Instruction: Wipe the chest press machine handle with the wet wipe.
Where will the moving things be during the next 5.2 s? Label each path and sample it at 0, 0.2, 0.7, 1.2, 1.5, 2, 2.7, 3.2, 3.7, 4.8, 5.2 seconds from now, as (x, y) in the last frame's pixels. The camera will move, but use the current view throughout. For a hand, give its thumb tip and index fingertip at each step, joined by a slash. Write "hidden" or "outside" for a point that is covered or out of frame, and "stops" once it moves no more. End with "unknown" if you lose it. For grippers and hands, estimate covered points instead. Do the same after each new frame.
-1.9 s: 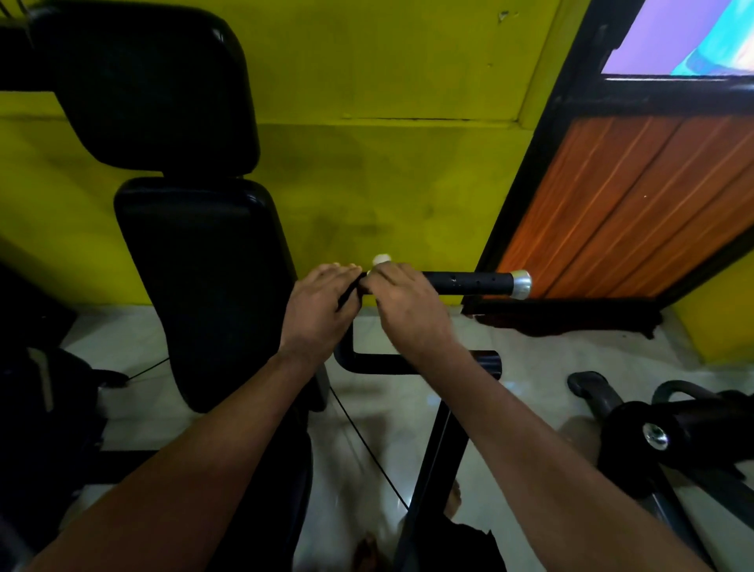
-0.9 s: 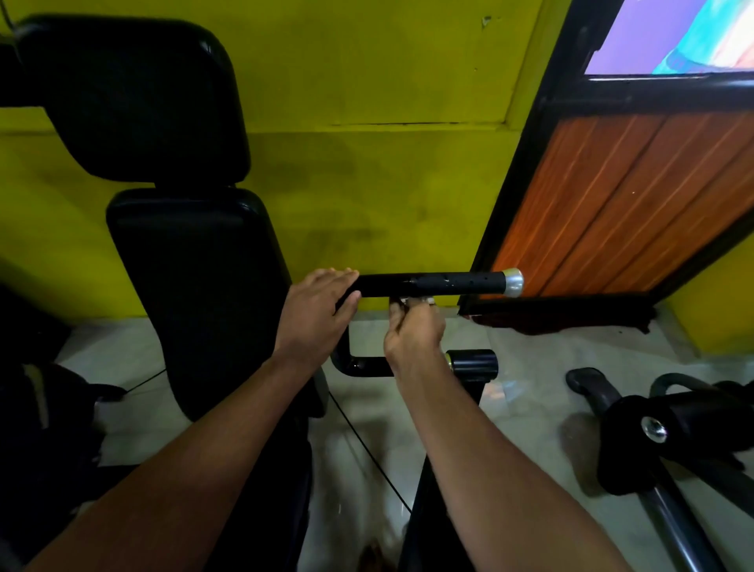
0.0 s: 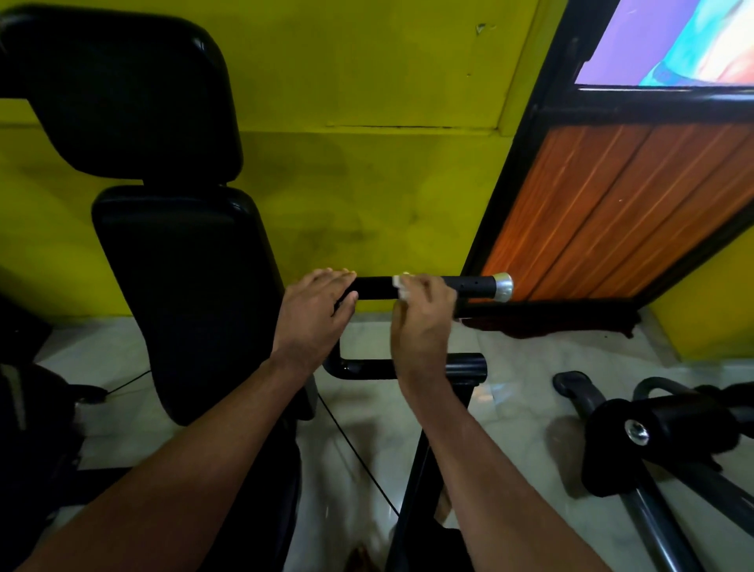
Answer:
white wet wipe: (401, 284) (424, 272) (418, 270) (412, 267) (409, 266) (423, 288) (439, 283) (433, 295) (422, 276) (481, 275) (458, 298)
left hand: (353, 293)/(348, 276) (356, 295)/(351, 276) (363, 295)/(358, 281) (371, 292)/(367, 280) (375, 291)/(371, 278) (381, 291)/(375, 276) (381, 295)/(377, 275) (378, 297)/(377, 275) (386, 294)/(383, 273) (397, 292)/(392, 275) (398, 294)/(392, 274)
right hand: (410, 295)/(408, 278) (424, 281)/(417, 268) (406, 268)/(400, 274) (407, 269)/(406, 270) (420, 265)/(408, 265) (427, 301)/(423, 290) (428, 296)/(435, 281) (428, 302)/(438, 297) (442, 282)/(436, 273) (475, 293)/(470, 280) (455, 300)/(461, 287)

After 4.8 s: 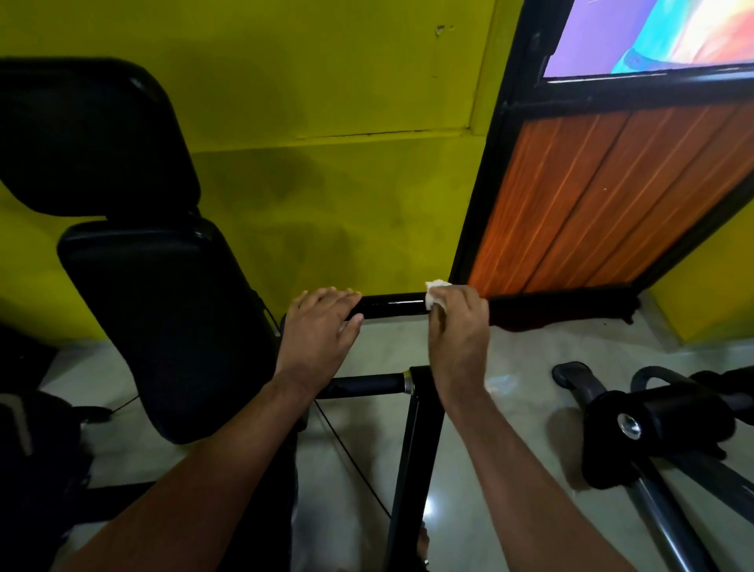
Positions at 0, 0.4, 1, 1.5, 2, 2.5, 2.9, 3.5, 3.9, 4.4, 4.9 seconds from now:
white wet wipe: (437, 292) (421, 314) (447, 319) (414, 284) (422, 290) (430, 298) (327, 338) (288, 360) (307, 350) (313, 333) (313, 344)
left hand: (356, 315)/(353, 296) (357, 316)/(353, 296) (355, 319)/(355, 292) (354, 320)/(357, 294) (355, 315)/(357, 297) (331, 319)/(336, 299) (296, 324)/(311, 302) (288, 324)/(303, 303) (289, 325)/(304, 303) (290, 316)/(305, 297) (289, 318)/(306, 301)
right hand: (433, 311)/(427, 298) (418, 317)/(424, 302) (439, 318)/(447, 316) (432, 285)/(429, 280) (398, 295)/(383, 293) (432, 307)/(436, 293) (331, 350)/(328, 342) (290, 363)/(282, 355) (313, 357)/(306, 358) (308, 334)/(299, 333) (304, 349)/(307, 349)

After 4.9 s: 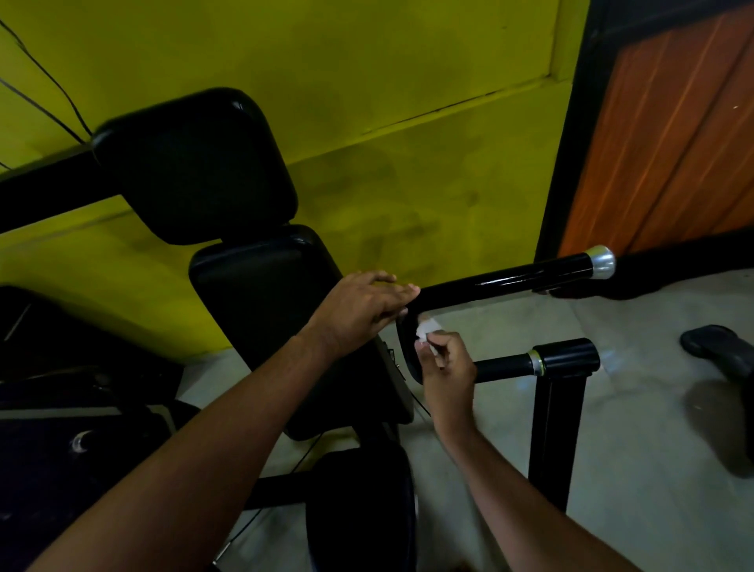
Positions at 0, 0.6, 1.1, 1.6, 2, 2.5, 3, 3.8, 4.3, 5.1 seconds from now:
white wet wipe: (429, 330) (403, 321) (422, 354) (427, 342) (427, 358) (415, 361) (406, 382) (439, 356) (431, 351) (413, 378)
left hand: (404, 306)/(415, 287) (403, 307)/(413, 286) (397, 318)/(411, 291) (401, 313)/(412, 289) (403, 314)/(413, 289) (403, 314)/(413, 289) (402, 317)/(412, 290) (402, 345)/(410, 303) (406, 348)/(416, 308) (403, 356)/(423, 322)
right hand: (420, 336)/(424, 336) (399, 345)/(392, 330) (424, 346)/(423, 346) (424, 332)/(414, 338) (430, 346)/(427, 357) (427, 387)/(413, 373) (432, 411)/(427, 404) (453, 360)/(448, 362) (445, 374)/(435, 375) (420, 383)/(410, 373)

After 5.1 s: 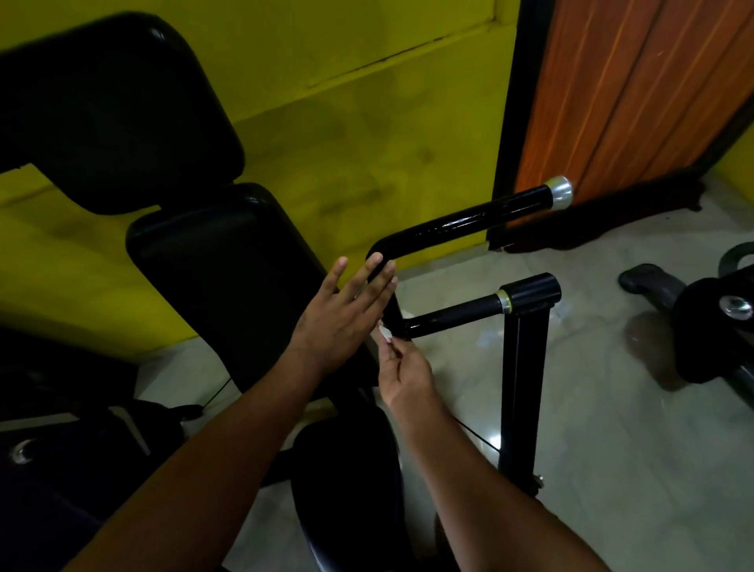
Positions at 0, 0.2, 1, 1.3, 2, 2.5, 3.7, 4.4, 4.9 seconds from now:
white wet wipe: (385, 333) (398, 343) (414, 313) (408, 307) (412, 314) (444, 326) (444, 308) (434, 310) (443, 305)
left hand: (375, 308)/(392, 270) (375, 310)/(391, 272) (384, 313)/(394, 273) (388, 314)/(394, 271) (388, 314)/(393, 273) (388, 318)/(396, 276) (395, 321)/(401, 284) (392, 336)/(407, 304) (403, 336)/(402, 314)
right hand: (393, 336)/(382, 328) (408, 339)/(398, 334) (418, 327)/(409, 315) (426, 308)/(415, 304) (423, 333)/(412, 323) (428, 335)/(436, 324) (444, 322)/(443, 309) (458, 302)/(451, 297) (463, 300)/(455, 297)

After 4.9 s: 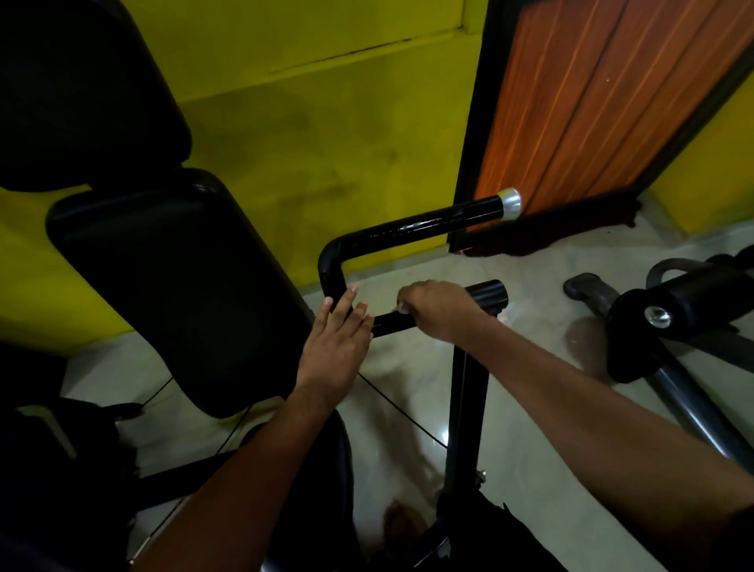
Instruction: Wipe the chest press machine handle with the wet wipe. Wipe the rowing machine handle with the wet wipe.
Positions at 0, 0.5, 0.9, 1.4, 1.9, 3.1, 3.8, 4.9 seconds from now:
white wet wipe: (402, 308) (420, 317) (435, 324) (440, 325) (425, 309) outside hidden hidden
left hand: (361, 337)/(361, 315) (365, 336)/(364, 316) (364, 344)/(367, 318) (364, 343)/(367, 315) (356, 353)/(368, 317) outside unknown
right hand: (421, 303)/(414, 300) (418, 306)/(412, 301) (432, 331)/(434, 322) (442, 322)/(445, 314) (423, 320)/(417, 306) outside unknown

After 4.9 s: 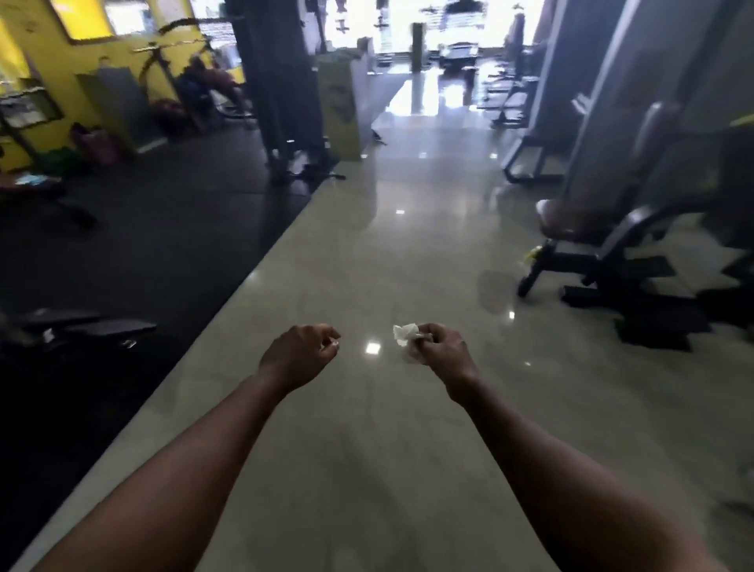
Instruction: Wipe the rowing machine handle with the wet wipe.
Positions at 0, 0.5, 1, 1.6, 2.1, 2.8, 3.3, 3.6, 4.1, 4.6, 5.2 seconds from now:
white wet wipe: (406, 335) (528, 244) (607, 181) (702, 163) (698, 144) outside outside outside outside outside outside
left hand: (342, 337)/(344, 330) (476, 219)/(480, 219) (576, 155)/(579, 158) (675, 137)/(676, 140) (678, 122)/(677, 126) outside outside outside outside outside outside
right hand: (417, 336)/(410, 332) (528, 246)/(531, 243) (610, 179)/(613, 180) (701, 163)/(705, 165) (706, 145)/(706, 143) outside outside outside outside outside outside

